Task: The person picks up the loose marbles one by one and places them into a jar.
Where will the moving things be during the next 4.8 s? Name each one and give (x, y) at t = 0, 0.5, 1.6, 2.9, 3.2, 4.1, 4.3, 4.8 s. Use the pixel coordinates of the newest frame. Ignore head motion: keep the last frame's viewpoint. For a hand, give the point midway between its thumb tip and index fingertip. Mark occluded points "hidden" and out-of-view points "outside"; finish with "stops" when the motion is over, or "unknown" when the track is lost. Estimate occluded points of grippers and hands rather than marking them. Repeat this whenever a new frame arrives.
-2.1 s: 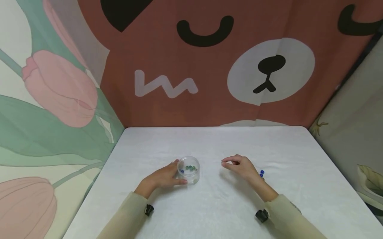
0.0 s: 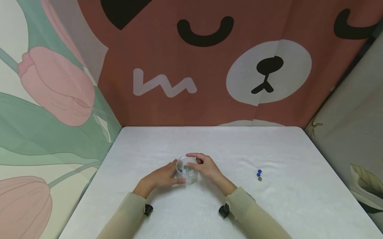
right hand: (188, 161) (190, 160) (220, 161) (258, 166) (262, 168) (261, 172) stops

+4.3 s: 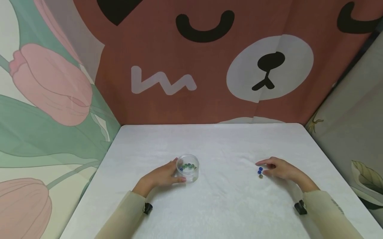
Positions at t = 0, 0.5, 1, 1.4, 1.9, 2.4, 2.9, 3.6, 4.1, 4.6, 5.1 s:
blue glass marble: (260, 169) (261, 168) (261, 166) (256, 165) (242, 163) (225, 160) (210, 157) (196, 160) (191, 162) (185, 169) (185, 169)
right hand: (262, 170) (263, 171) (262, 168) (257, 166) (243, 164) (226, 160) (211, 158) (196, 161) (192, 163) stops

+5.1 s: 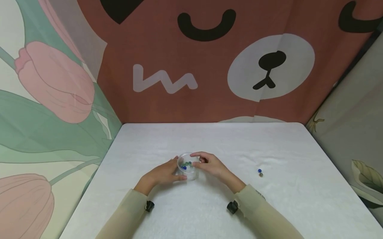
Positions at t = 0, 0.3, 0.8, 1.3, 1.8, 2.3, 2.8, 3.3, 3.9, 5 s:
right hand: (193, 160) (195, 161) (202, 162) (215, 165) (233, 164) (250, 166) (259, 169) (264, 169) (262, 172) (262, 174)

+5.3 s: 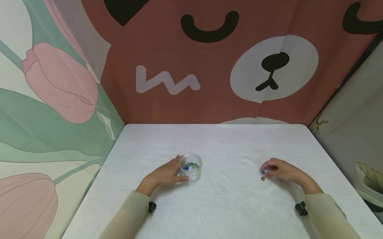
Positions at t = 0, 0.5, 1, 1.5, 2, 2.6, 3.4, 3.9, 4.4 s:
blue glass marble: (263, 172) (260, 168) (254, 165) (240, 163) (230, 158) (217, 156) (203, 158) (197, 161) (196, 162)
right hand: (264, 174) (262, 169) (255, 166) (242, 165) (231, 159) (218, 158) (203, 159) (198, 163) (197, 163)

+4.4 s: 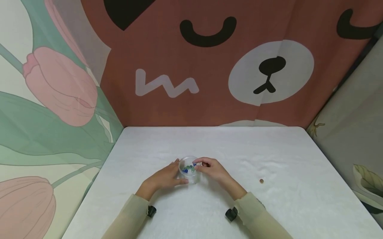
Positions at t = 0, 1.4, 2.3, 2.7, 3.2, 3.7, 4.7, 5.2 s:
right hand: (196, 165) (203, 163) (217, 165) (229, 167) (249, 171) (260, 178) (262, 183) (258, 180)

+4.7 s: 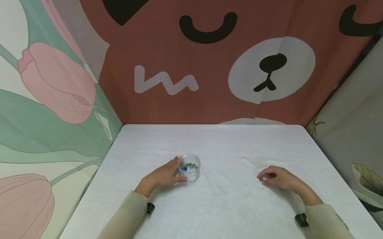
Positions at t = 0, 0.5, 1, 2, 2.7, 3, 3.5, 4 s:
amber glass marble: (261, 179) (256, 177) (248, 174) (225, 168) (212, 164) (206, 162) (201, 160) (196, 160)
right hand: (261, 181) (257, 178) (250, 176) (227, 171) (213, 166) (207, 163) (201, 162) (197, 162)

